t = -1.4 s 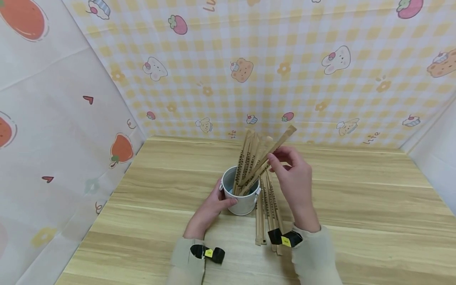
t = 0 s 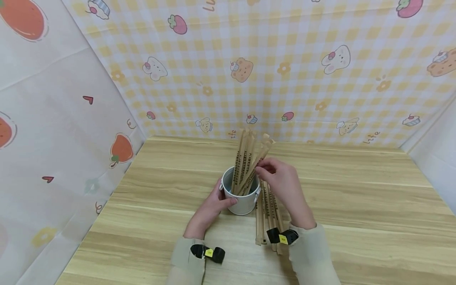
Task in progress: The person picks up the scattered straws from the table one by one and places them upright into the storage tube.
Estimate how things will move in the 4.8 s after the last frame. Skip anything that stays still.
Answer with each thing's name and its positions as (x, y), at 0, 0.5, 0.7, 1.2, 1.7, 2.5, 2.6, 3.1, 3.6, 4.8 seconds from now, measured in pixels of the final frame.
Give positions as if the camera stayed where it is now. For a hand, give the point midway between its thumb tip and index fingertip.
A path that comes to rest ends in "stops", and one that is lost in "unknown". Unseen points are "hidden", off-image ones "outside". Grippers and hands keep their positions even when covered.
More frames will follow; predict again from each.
paper-wrapped straw: (274, 211) (274, 211) (274, 211) (274, 211) (274, 211) (275, 208) (275, 208) (277, 200) (277, 192) (297, 146)
right hand: (254, 169) (263, 167) (265, 167) (270, 179) (269, 181) (271, 183) (272, 183) (271, 188) (273, 178) (292, 148)

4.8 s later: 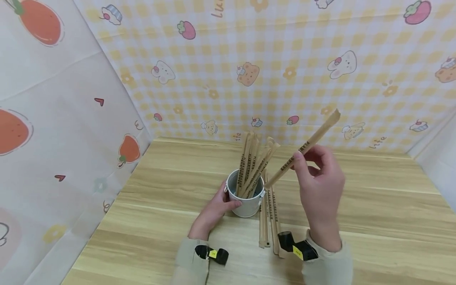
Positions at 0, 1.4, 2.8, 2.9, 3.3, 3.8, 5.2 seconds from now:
paper-wrapped straw: (302, 150) (258, 169) stops
paper-wrapped straw: (275, 215) (275, 215) (275, 215) (275, 215) (275, 212) (279, 204) (288, 164)
right hand: (297, 152) (261, 172) (271, 185) (272, 185) (269, 192) (273, 190) (285, 161)

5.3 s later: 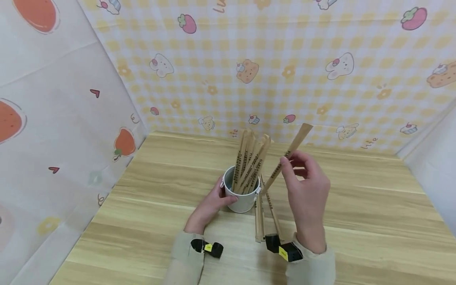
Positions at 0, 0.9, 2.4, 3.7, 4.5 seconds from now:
paper-wrapped straw: (286, 159) (258, 164) (255, 166) stops
right hand: (283, 157) (259, 161) (264, 167) (266, 190) (271, 199)

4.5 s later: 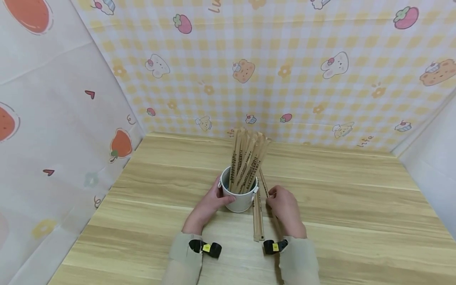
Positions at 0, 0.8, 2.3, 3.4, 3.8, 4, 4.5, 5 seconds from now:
paper-wrapped straw: (269, 202) (272, 201) (283, 150) (250, 166) stops
right hand: (268, 198) (271, 194) (278, 159) (248, 171) (247, 175) (246, 177) (249, 176) (259, 173)

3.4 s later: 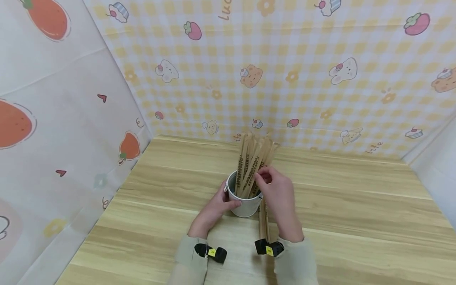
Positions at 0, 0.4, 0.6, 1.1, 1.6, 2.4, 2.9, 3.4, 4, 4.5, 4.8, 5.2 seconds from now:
paper-wrapped straw: (265, 215) (265, 215) (265, 215) (265, 215) (265, 215) (265, 215) (265, 215) (265, 215) (267, 216) (269, 215) (270, 213) (272, 206)
right hand: (255, 175) (253, 179) (252, 180) (255, 180) (266, 177) (267, 182) (262, 190) (261, 193) (263, 198) (264, 198) (265, 195) (268, 189)

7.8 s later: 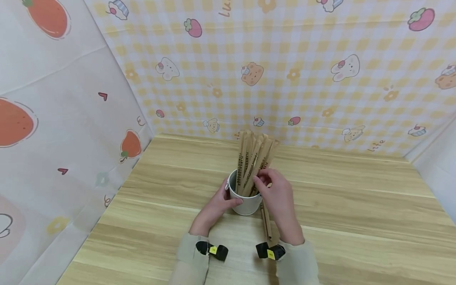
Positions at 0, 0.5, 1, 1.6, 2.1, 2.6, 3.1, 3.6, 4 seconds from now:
right hand: (254, 178) (251, 183) (256, 181) (266, 178) (269, 180) (264, 191) (261, 195) (264, 197) (266, 196)

